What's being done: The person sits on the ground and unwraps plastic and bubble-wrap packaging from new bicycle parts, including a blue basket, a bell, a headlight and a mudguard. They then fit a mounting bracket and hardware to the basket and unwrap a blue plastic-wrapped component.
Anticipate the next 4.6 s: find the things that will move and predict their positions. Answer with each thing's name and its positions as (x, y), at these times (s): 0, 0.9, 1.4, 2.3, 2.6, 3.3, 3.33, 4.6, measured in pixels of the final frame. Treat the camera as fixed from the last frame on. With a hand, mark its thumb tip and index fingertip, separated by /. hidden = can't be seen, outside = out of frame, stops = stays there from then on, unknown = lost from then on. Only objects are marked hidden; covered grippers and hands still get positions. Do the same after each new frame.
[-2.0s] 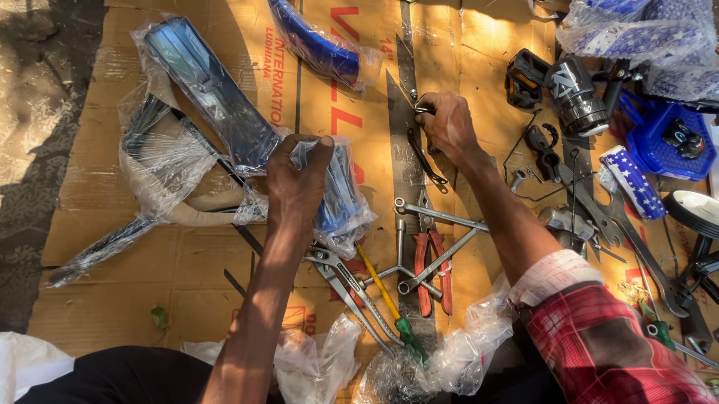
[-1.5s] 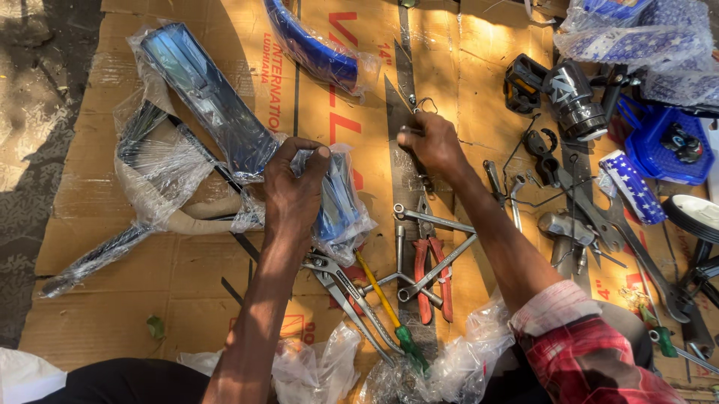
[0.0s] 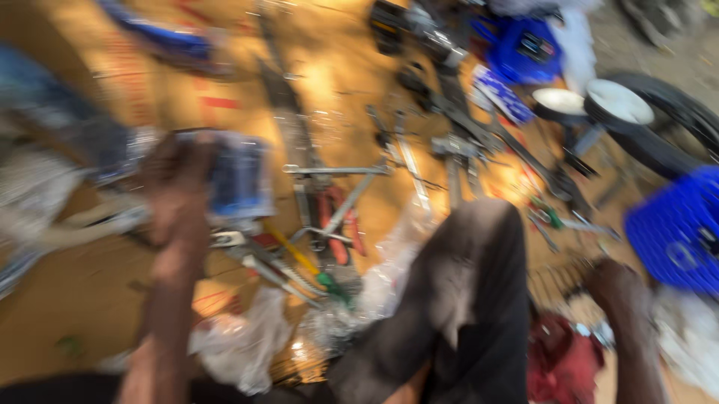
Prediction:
pair of blue and black handlebar grips: (234, 177) (203, 197) (250, 196) (227, 194) (255, 207) (258, 175) (256, 171) (257, 207)
small clear plastic grip bag: (242, 177) (209, 200) (252, 196) (232, 191) (257, 201) (261, 171) (258, 166) (254, 194)
small green-handled screwdriver: (546, 211) (546, 211) (546, 211) (546, 211) (546, 211) (540, 197) (540, 193) (288, 138)
left hand: (207, 135)/(203, 138) (210, 152)/(213, 150) (253, 159)/(252, 165) (193, 132)/(195, 152) (242, 160)/(241, 151) (232, 144)/(240, 143) (228, 142)/(236, 140) (221, 150)/(231, 139)
right hand: (593, 266)/(600, 262) (214, 159)/(234, 158) (267, 158)/(267, 159) (351, 180)/(352, 182) (461, 139)/(462, 133) (529, 190)/(539, 192) (528, 193)/(539, 192) (314, 152)/(287, 134)

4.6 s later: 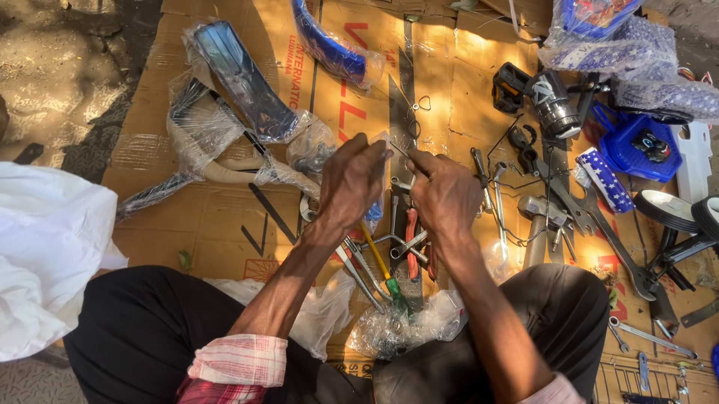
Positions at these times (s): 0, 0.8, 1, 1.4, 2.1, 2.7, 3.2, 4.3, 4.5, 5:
pair of blue and black handlebar grips: (372, 202) (357, 202) (360, 207) (328, 163) (403, 184) (404, 185) (400, 194) (392, 169) (391, 203) (441, 163)
small clear plastic grip bag: (374, 191) (357, 204) (361, 209) (334, 167) (405, 173) (405, 178) (396, 188) (352, 170) (277, 116) (292, 208)
small green-handled screwdriver: (407, 156) (428, 199) (435, 215) (449, 243) stops
left hand: (364, 148)/(374, 142) (365, 146)/(366, 162) (342, 137)/(347, 148) (310, 112)/(319, 134) (399, 165)/(379, 167) (408, 209)/(408, 183) (402, 184)/(394, 181) (336, 128)/(332, 133) (263, 103)/(265, 105) (295, 179)/(302, 174)
right hand: (431, 173)/(413, 152) (368, 173)/(376, 158) (370, 190)/(373, 185) (373, 262)/(386, 263) (430, 159)/(429, 152) (431, 172)/(428, 161) (411, 184)/(414, 162) (411, 168)/(417, 157) (414, 186)/(417, 176) (426, 178)/(437, 168)

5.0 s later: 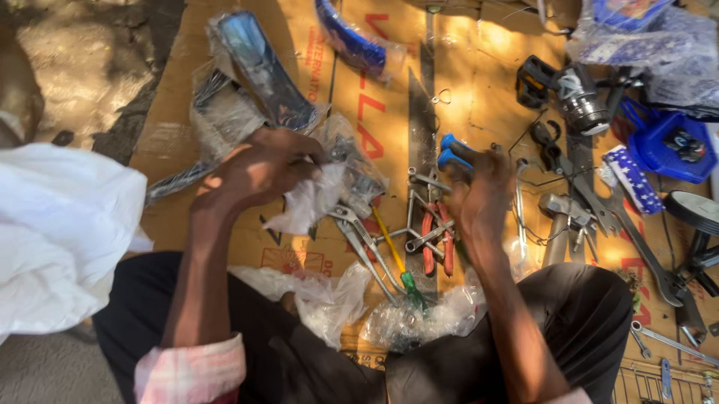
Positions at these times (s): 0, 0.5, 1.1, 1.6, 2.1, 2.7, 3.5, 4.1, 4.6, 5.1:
small clear plastic grip bag: (309, 199) (273, 255) (321, 315) (281, 272) stops
bright blue plastic-wrapped mudguard: (348, 43) (348, 43) (348, 43) (348, 43) (348, 43) (332, 23) (460, 128) (418, 50) (397, 62) (365, 75)
clear bag of black parts: (353, 166) (353, 166) (353, 166) (353, 166) (334, 152) (332, 145) (328, 159) stops
left hand: (313, 169)/(320, 165) (319, 218)/(313, 203) (278, 125)/(274, 103) (296, 137)/(293, 118) (279, 100)/(269, 84) (331, 123)/(328, 121) (420, 159)/(403, 99) (432, 175)/(417, 175) (360, 107)/(372, 59) (401, 68)/(390, 57)
right hand: (445, 173)/(457, 163) (291, 228)/(294, 202) (276, 279)/(262, 275) (299, 231)/(289, 218) (356, 180)/(362, 176) (373, 64)/(389, 48) (550, 93)/(525, 96) (384, 114)/(451, 73) (362, 131)/(426, 107) (372, 195)/(406, 139)

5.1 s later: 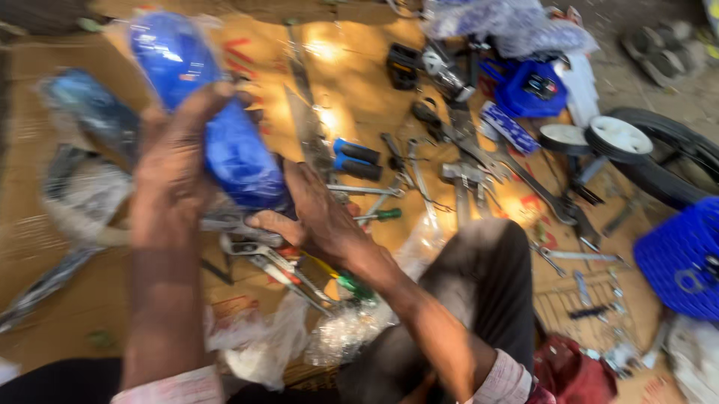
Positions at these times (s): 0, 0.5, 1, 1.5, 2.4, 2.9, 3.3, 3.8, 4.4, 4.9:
pair of blue and black handlebar grips: (357, 159) (357, 159) (357, 159) (349, 156) (320, 134) (291, 153) (291, 153) (291, 153) (291, 153) (295, 147)
bright blue plastic-wrapped mudguard: (208, 107) (221, 128) (114, 178) (38, 133) (65, 119) (73, 131) (76, 133) outside outside outside
clear bag of black parts: (207, 197) (207, 197) (207, 197) (207, 197) (207, 197) (207, 197) (207, 197) (207, 197) (291, 89) (216, 174)
red-handled pliers: (350, 229) (350, 229) (350, 229) (350, 229) (350, 229) (350, 229) (350, 229) (335, 203) (341, 210) (341, 210)
silver socket spanner: (364, 191) (364, 191) (364, 191) (364, 191) (364, 191) (339, 193) (336, 163) (351, 169) stops
left hand: (228, 94)/(223, 84) (237, 116)/(246, 110) (87, 117)/(102, 105) (78, 133)/(51, 103) (124, 137)/(110, 121) (133, 132)/(122, 115) (131, 134)/(125, 118) (53, 126)/(47, 108) (8, 133)/outside (63, 138)/(41, 113)
right hand: (257, 219)/(275, 155) (557, 208)/(549, 210) (477, 162)/(476, 156) (360, 171)/(360, 140) (321, 144)/(333, 139) (352, 203)/(360, 193) (350, 177)/(362, 168) (316, 188)/(335, 154) (315, 98)/(319, 86) (302, 180)/(297, 147)

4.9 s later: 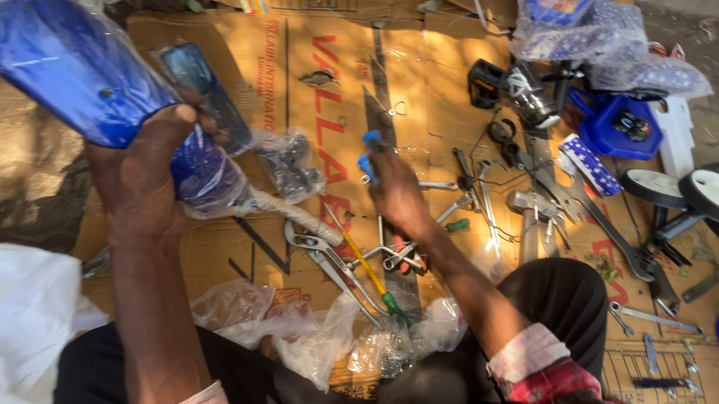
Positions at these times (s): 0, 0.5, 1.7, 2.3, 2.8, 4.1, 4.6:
pair of blue and black handlebar grips: (372, 155) (376, 188) stops
bright blue plastic-wrapped mudguard: (118, 107) (213, 157) (257, 202) (217, 115) (198, 86) (304, 104) (310, 108)
small silver bolt: hidden hidden (697, 360) hidden hidden (362, 155) (368, 154)
left hand: (187, 122)/(171, 94) (234, 137)/(242, 116) (544, 287)/(581, 282) (284, 133)/(280, 114) (264, 138)/(265, 115) (356, 158)/(350, 138) (362, 162)/(360, 142)
right hand: (368, 188)/(370, 154) (448, 231)/(445, 213) (681, 349)/(683, 338) (652, 272)/(650, 259) (351, 225)/(348, 219) (364, 151)/(366, 158) (374, 162)/(368, 152)

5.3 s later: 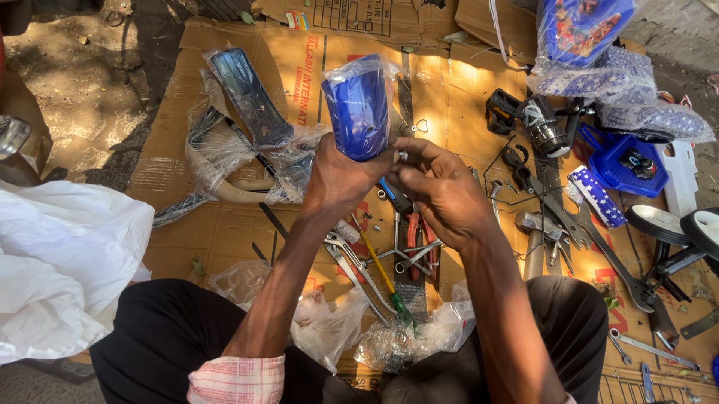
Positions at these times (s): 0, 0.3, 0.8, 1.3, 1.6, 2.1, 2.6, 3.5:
bright blue plastic-wrapped mudguard: (359, 110) (367, 113) (366, 108) (377, 115) (381, 117) (381, 121) (378, 119) (381, 99)
small silver bolt: (402, 156) (403, 157) (392, 135) (387, 137) (388, 141) (387, 145) (384, 143) hidden
left hand: (392, 153)/(394, 137) (398, 156)/(392, 149) (392, 165)/(387, 132) (401, 166)/(398, 125) (405, 168)/(398, 128) (401, 171)/(388, 124) (397, 169)/(382, 116) (390, 152)/(348, 93)
right hand: (404, 162)/(397, 144) (413, 154)/(408, 149) (405, 137)/(399, 129) (391, 146)/(398, 137) (391, 145)/(401, 146) (390, 148)/(399, 147) (391, 148)/(399, 147) (384, 125)/(386, 116)

